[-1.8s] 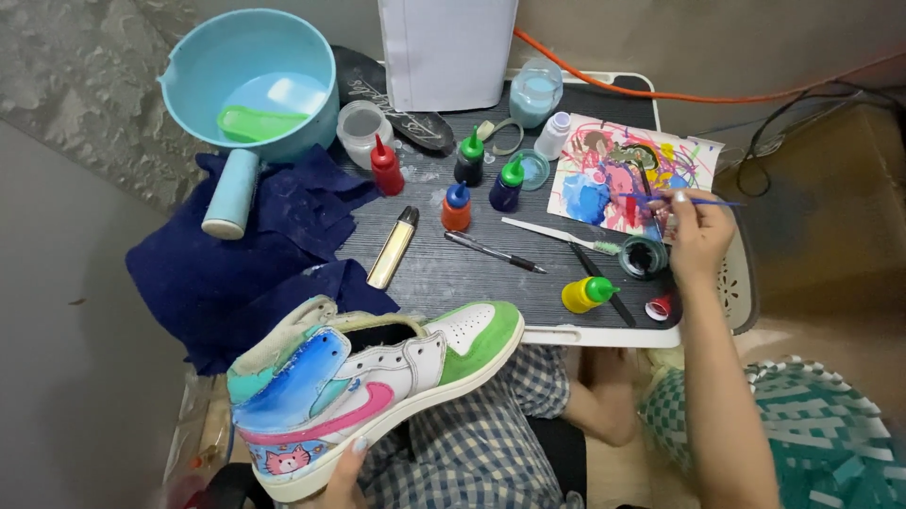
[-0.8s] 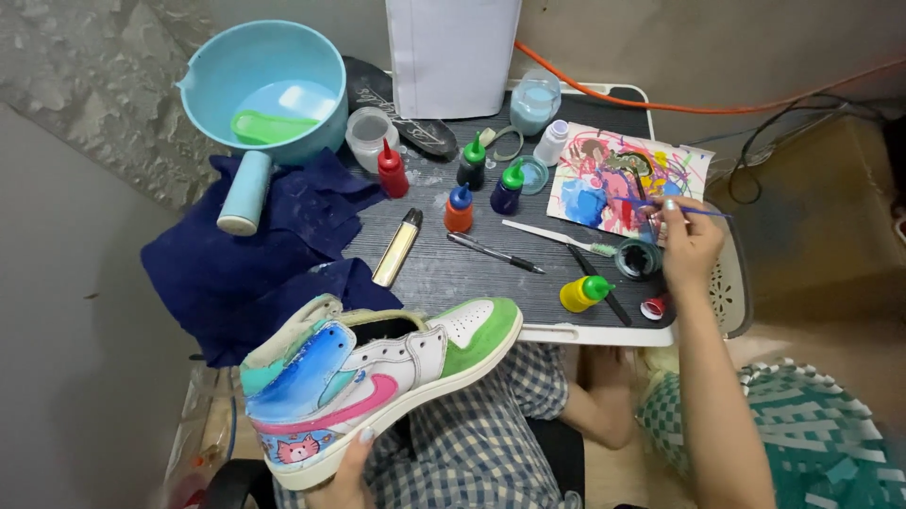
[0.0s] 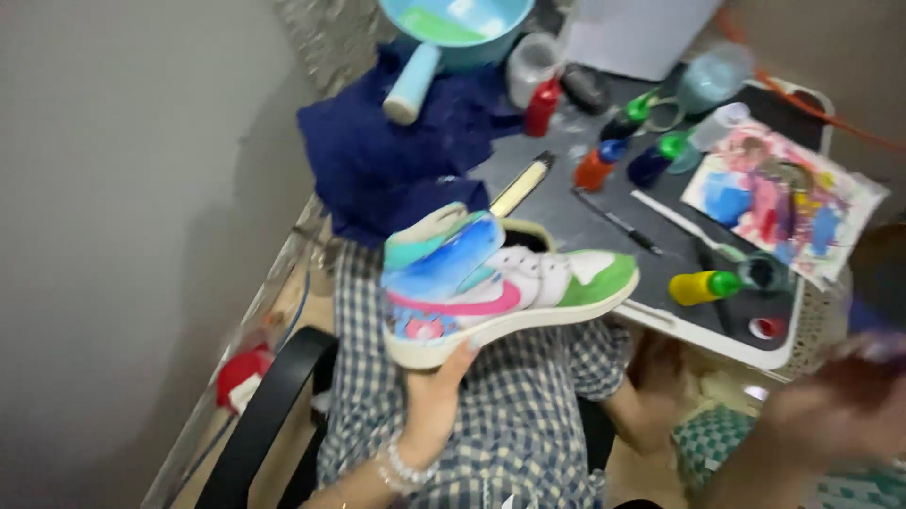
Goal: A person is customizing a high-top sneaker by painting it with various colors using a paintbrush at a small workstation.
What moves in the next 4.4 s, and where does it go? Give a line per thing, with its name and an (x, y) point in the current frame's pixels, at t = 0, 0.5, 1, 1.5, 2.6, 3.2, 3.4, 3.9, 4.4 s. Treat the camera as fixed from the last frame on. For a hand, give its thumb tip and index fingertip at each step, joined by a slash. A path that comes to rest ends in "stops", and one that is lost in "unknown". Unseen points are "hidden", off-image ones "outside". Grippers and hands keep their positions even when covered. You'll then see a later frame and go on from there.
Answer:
thin blue paintbrush: (866, 318) (599, 387) (548, 376) (546, 373) (558, 365) (568, 361) (558, 369) (556, 373) (541, 377)
left hand: (475, 342)/(442, 300) (471, 351)/(421, 305) (472, 357)/(415, 310) stops
right hand: (889, 368)/(862, 361) (601, 395)/(606, 391) (555, 386)/(561, 389) (552, 382)/(558, 383) (559, 371)/(565, 375) (569, 371)/(579, 378) (558, 376)/(564, 382) (555, 379)/(561, 383) (548, 386)/(552, 390)

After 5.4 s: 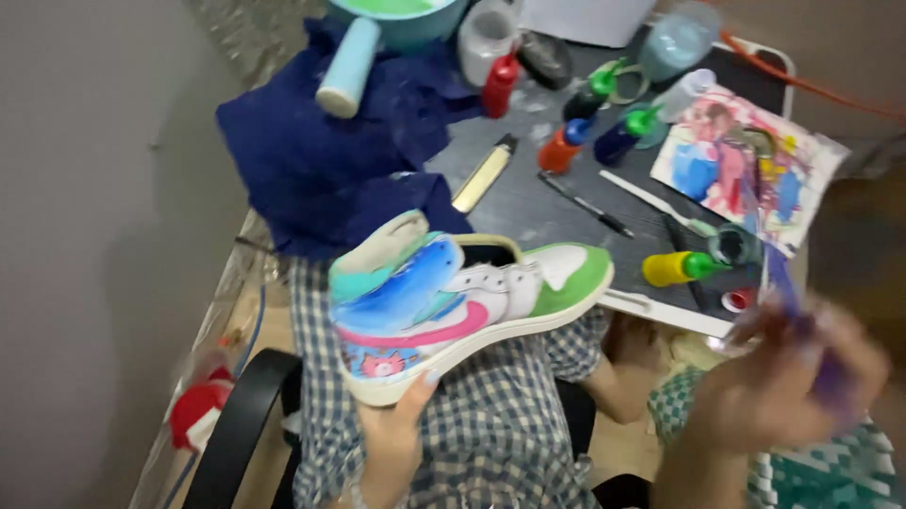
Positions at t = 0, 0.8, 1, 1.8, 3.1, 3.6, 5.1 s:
painted high-top sneaker: (456, 311) (452, 306) (463, 298) stops
thin blue paintbrush: (781, 283) (782, 19) (799, 49) (592, 314) (583, 320) (577, 333) (570, 337)
right hand: (813, 338)/(806, 316) (799, 5)/(795, 15) (817, 103)/(837, 86) (600, 313)/(590, 307) (601, 327)/(594, 319) (598, 344)/(594, 335) (592, 347)/(584, 335)

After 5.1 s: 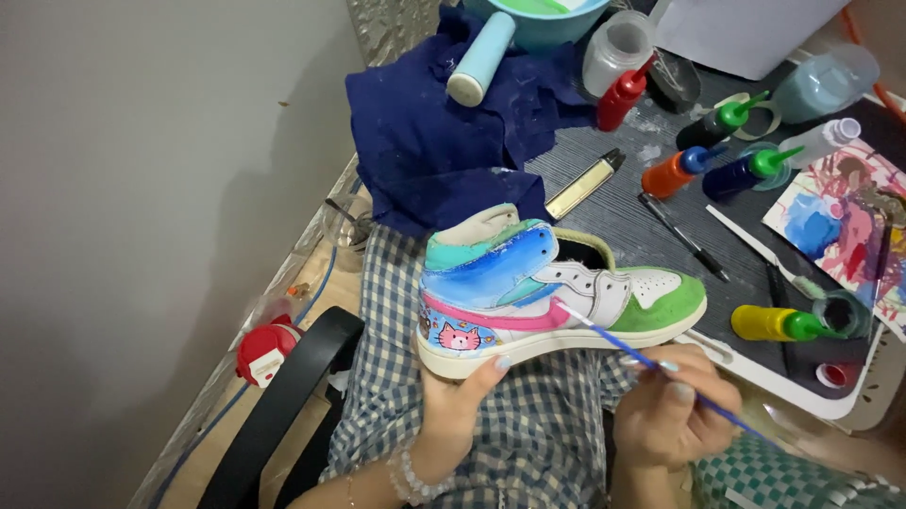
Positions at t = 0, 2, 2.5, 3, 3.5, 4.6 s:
painted high-top sneaker: (546, 298) (505, 268) (559, 289) stops
thin blue paintbrush: (654, 366) outside (670, 394) (664, 372) (658, 371) (648, 379)
left hand: (504, 362)/(448, 303) (571, 124)/(607, 116) (518, 348)/(465, 299) (520, 362)/(461, 305) stops
right hand: (679, 383)/(670, 368) outside (697, 411)/(681, 393) (680, 382)/(668, 365) (673, 379)/(661, 363) (666, 391)/(655, 377)

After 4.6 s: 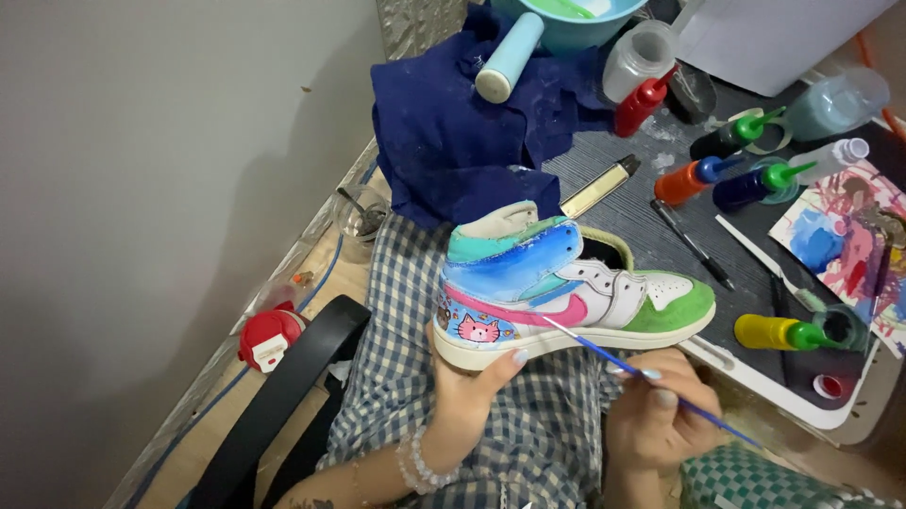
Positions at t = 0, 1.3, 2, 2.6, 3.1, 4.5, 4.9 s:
painted high-top sneaker: (561, 293) (561, 294) (564, 302) (589, 309) (604, 324) stops
thin blue paintbrush: (648, 379) (663, 382) (614, 404) (698, 456) (690, 449) (681, 449) (681, 450)
left hand: (521, 356)/(464, 301) (519, 362)/(458, 301) (530, 375)/(469, 315) (575, 395)/(500, 298) (586, 416)/(514, 302) stops
right hand: (666, 390)/(654, 377) (674, 389)/(662, 374) (629, 414)/(614, 396) outside/(746, 472) (761, 491)/(735, 434) (739, 489)/(724, 438) (726, 463)/(732, 438)

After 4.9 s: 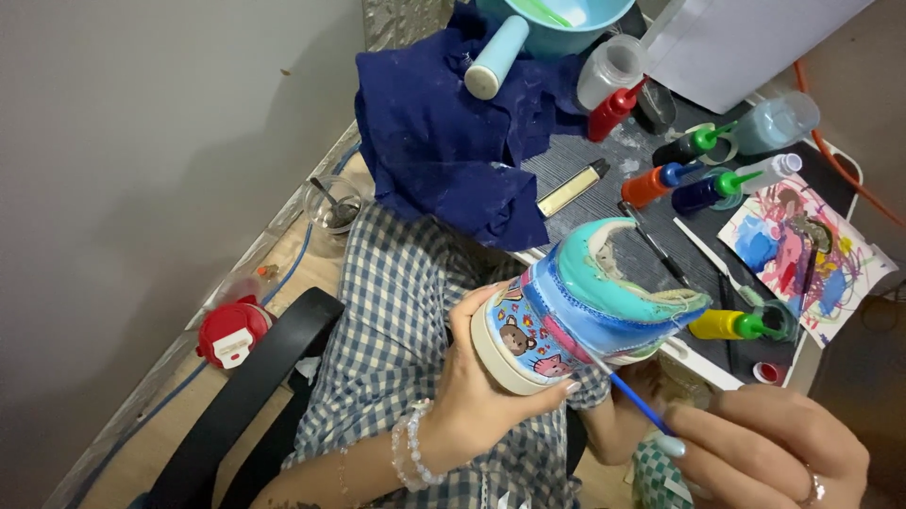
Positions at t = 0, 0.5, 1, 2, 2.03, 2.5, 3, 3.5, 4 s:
painted high-top sneaker: (585, 307) (584, 305) (584, 309) (582, 310) (582, 310) (580, 308) (558, 317) (540, 315) (533, 310)
thin blue paintbrush: (657, 421) (667, 428) (657, 425) (660, 431) (660, 431) (662, 429) outside (847, 120) outside
left hand: (567, 390)/(502, 291) (565, 390)/(499, 289) (568, 393)/(501, 292) (565, 393)/(501, 293) (564, 392)/(501, 292) (565, 390)/(498, 290) (544, 386)/(475, 296) (522, 380)/(451, 291) (514, 373)/(441, 290)
right hand: (697, 430)/(700, 409) (700, 445)/(704, 433) (737, 432)/(693, 414) (683, 454)/(680, 448) (689, 455)/(681, 442) (704, 436)/(697, 432) outside (845, 114)/(835, 114) (905, 253)/(892, 254)

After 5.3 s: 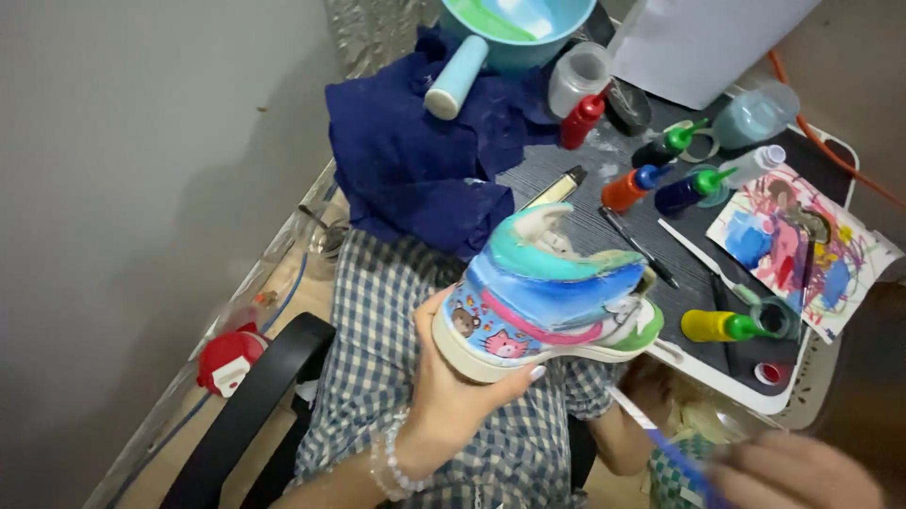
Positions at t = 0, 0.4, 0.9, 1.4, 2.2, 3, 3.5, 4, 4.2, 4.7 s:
thin blue paintbrush: (677, 458) (617, 422) (614, 413) (615, 416) (638, 426) (631, 427) (603, 407) (624, 410) (641, 414) (649, 413)
right hand: (701, 426)/(697, 397) (639, 471)/(636, 441) (632, 450)/(631, 421) (639, 454)/(632, 430) (659, 464)/(655, 447) (665, 471)/(646, 443) (629, 437)/(623, 421) (648, 443)/(648, 424) (667, 445)/(669, 430) (676, 450)/(672, 428)

